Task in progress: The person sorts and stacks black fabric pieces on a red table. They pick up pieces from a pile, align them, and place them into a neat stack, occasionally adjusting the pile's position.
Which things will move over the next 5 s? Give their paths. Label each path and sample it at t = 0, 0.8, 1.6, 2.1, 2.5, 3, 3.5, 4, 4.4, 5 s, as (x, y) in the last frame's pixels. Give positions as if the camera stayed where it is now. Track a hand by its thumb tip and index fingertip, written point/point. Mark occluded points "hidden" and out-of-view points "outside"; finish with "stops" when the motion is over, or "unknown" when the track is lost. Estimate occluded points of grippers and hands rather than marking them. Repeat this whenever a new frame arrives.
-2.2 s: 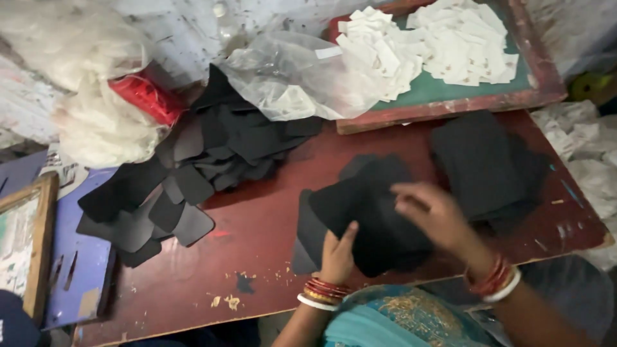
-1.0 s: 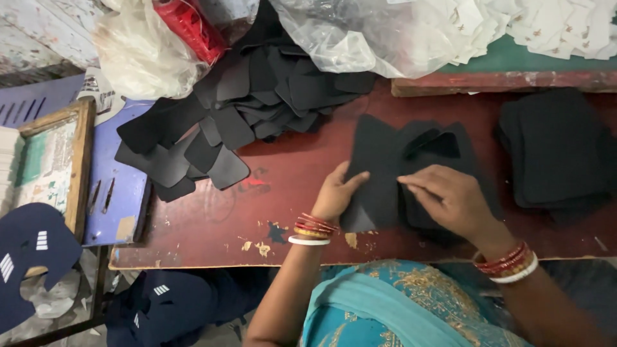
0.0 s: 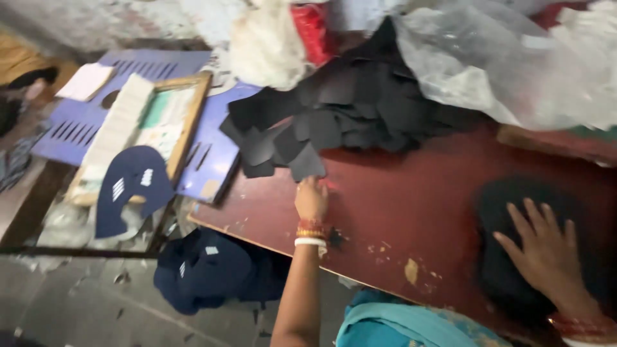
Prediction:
small bunch of black fabric pieces: (260, 108) (260, 108) (260, 108) (281, 115) (275, 131) (420, 194) (431, 242) (444, 241) (400, 210) (481, 230)
loose overlapping black fabric pieces: (265, 147) (274, 150) (407, 195) stops
left hand: (326, 184)/(315, 176) (307, 151)/(291, 137) (329, 134)/(312, 118) (276, 117)/(255, 106) (273, 150)/(262, 144) (393, 215)/(386, 199) (371, 207)/(412, 227) (423, 226)/(427, 206) (379, 201)/(371, 193) (422, 220)/(435, 211)
right hand: (498, 238)/(514, 206) (531, 259)/(543, 230) (505, 253)/(498, 228) (528, 261)/(544, 234) (505, 247)/(517, 221) (439, 211)/(442, 217) (465, 236)/(456, 232) (497, 253)/(495, 233) (542, 239)/(535, 225) (491, 251)/(531, 214)

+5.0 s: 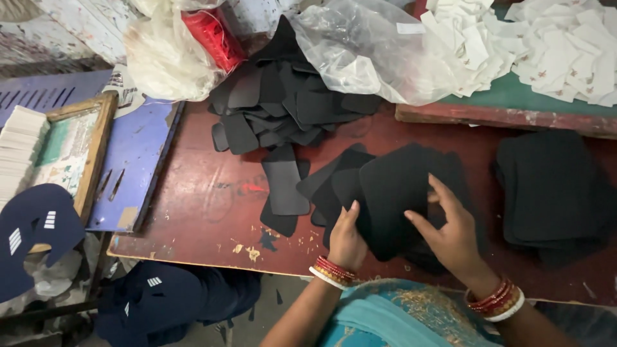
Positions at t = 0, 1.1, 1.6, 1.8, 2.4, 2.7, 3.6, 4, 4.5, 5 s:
stack of black fabric pieces: (443, 207) (443, 207) (443, 207) (443, 207) (426, 203) (432, 215) (452, 238) (441, 219) (421, 220) (402, 220)
small bunch of black fabric pieces: (390, 200) (386, 226) (413, 214) hidden hidden hidden hidden hidden hidden hidden
left hand: (352, 203)/(364, 193) (379, 264)/(374, 262) (373, 216)/(367, 191) (369, 212)/(363, 189) (407, 199)/(377, 193) (402, 198)/(392, 209) (383, 243)/(393, 186) (378, 234)/(398, 187) (364, 250)/(356, 198) (370, 255)/(325, 201)
right hand: (409, 216)/(430, 177) (433, 220)/(411, 223) (424, 226)/(416, 215) (461, 208)/(486, 195) (419, 207)/(450, 186) (423, 205)/(435, 190) (429, 249)/(407, 187) (421, 230)/(403, 177) (426, 240)/(410, 189) (432, 226)/(430, 182)

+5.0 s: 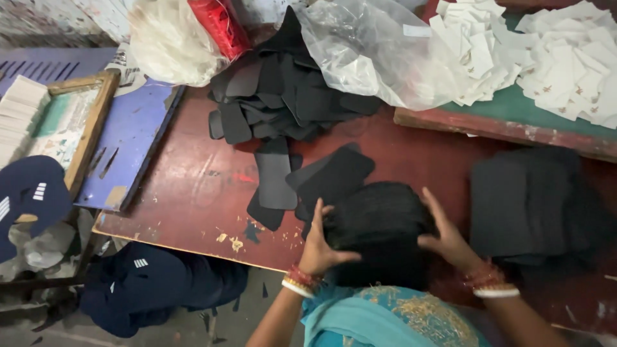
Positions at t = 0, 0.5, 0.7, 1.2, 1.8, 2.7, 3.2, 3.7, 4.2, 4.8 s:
stack of black fabric pieces: (379, 229) (385, 222) (388, 232) (388, 224) (392, 225) (379, 218) (388, 227) (377, 219) (380, 253) (383, 227)
black fabric piece: hidden hidden hidden hidden hidden hidden (430, 159) (517, 189) hidden hidden
left hand: (357, 259)/(318, 200) (352, 252)/(324, 192) (346, 260)/(322, 199) (360, 248)/(335, 186) (366, 242)/(373, 186) (368, 253)/(341, 200) (368, 248)/(343, 202) (354, 252)/(331, 207) (352, 269)/(337, 223) (368, 278)/(337, 212)
right hand: (422, 236)/(427, 191) (420, 254)/(439, 195) (427, 259)/(439, 190) (421, 244)/(439, 181) (419, 243)/(408, 184) (367, 237)/(358, 210) (477, 147)/(479, 137) (490, 225)/(525, 189) (415, 295)/(411, 223) (411, 264)/(418, 192)

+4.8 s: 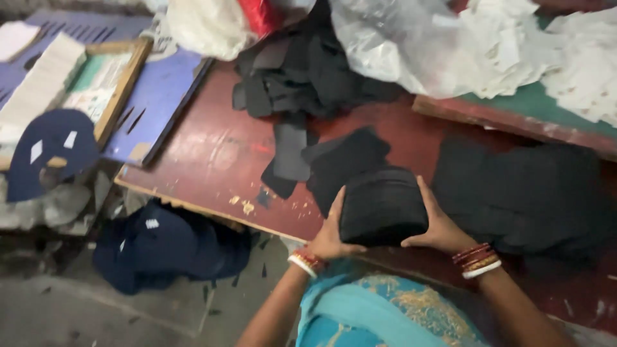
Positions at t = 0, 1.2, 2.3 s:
stack of black fabric pieces: (383, 207) (303, 179) (205, 135)
left hand: (363, 254)/(341, 188) (277, 202)/(259, 181) (183, 171)/(181, 167)
right hand: (406, 247)/(422, 179) (317, 166)/(313, 141) (328, 159)/(326, 158)

